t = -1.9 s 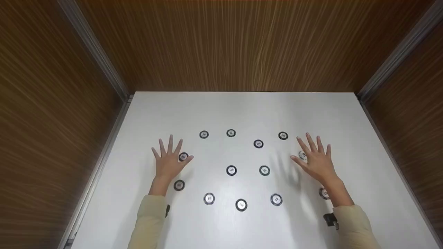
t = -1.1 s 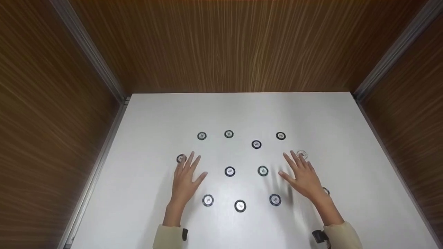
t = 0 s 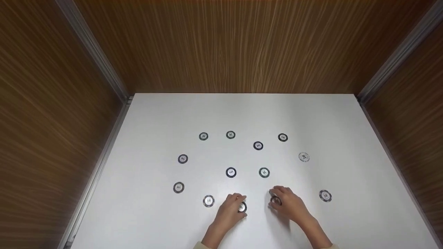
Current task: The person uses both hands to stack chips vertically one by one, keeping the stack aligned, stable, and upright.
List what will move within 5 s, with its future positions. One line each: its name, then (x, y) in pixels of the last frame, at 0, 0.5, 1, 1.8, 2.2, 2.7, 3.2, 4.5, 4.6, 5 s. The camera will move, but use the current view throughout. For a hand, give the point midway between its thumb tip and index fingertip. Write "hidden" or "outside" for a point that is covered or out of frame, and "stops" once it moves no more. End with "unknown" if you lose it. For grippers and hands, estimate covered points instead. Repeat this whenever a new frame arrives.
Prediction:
black poker chip: (242, 207) (242, 208) (242, 207) (242, 207) (246, 204) (250, 200) (253, 195) (253, 187) stops
blue-gray striped poker chip: (276, 201) (275, 201) (275, 201) (275, 201) (274, 201) (275, 198) (275, 192) (273, 184) (272, 183) (265, 184)
left hand: (249, 204) (247, 204) (245, 204) (245, 204) (247, 201) (251, 198) (253, 193) (256, 185) stops
right hand: (273, 195) (274, 199) (275, 200) (275, 200) (275, 199) (274, 197) (275, 191) (272, 183) (271, 182) (264, 183)

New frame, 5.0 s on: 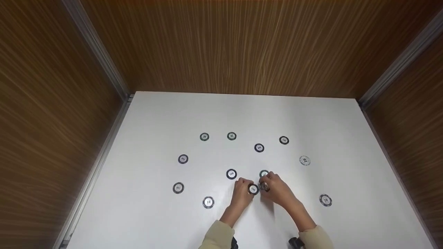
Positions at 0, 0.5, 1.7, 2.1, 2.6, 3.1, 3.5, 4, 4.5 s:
blue-gray striped poker chip: (265, 187) (260, 189) (255, 192) (256, 194) stops
right hand: (264, 185) (261, 186) (257, 190) (258, 192) (258, 193) (260, 192) (273, 185) (294, 180) (303, 186)

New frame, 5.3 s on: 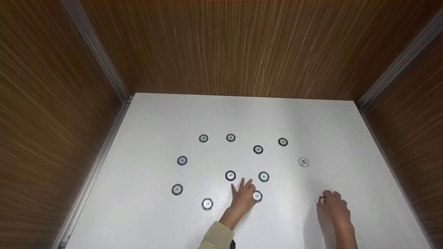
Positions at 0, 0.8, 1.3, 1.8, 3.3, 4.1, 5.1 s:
brown striped poker chip: (323, 201) (322, 200) (314, 195) (296, 191) (261, 194) (258, 195) (257, 196)
right hand: (324, 196) (325, 197) (315, 193) (298, 188) (262, 195) (258, 194) (262, 188)

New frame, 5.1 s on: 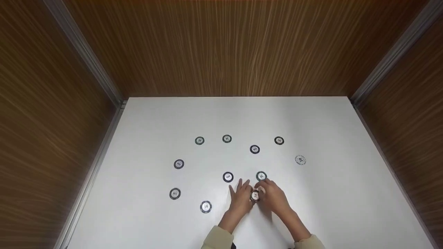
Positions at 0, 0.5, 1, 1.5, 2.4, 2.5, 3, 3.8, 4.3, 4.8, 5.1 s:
green poker chip: (261, 176) (261, 176) (259, 178) (260, 180) (262, 184) (262, 186) (259, 195) (255, 196) stops
right hand: (260, 188) (263, 174) (261, 175) (262, 177) (261, 181) (261, 183) (259, 195) stops

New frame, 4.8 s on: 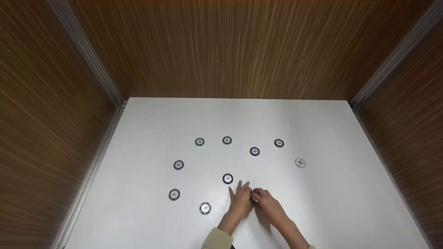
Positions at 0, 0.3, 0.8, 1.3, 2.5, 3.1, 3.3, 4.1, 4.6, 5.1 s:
white poker chip: (300, 163) (300, 163) (300, 163) (300, 163) hidden hidden hidden (294, 168) (291, 173) (282, 176)
right hand: (256, 197) (256, 197) (256, 196) (256, 195) (289, 158) (295, 157) (298, 159) (297, 165) (293, 171) (283, 173)

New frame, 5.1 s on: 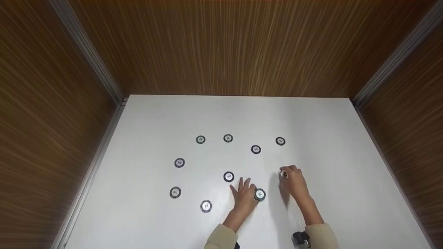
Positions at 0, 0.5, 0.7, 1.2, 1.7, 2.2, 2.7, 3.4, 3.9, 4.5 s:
white poker chip: (284, 174) (269, 184) (265, 188) (262, 194) (260, 195) stops
right hand: (284, 171) (268, 182) (264, 186) (261, 191) (260, 192) (260, 192) (260, 192) (267, 191) (269, 192) (265, 191)

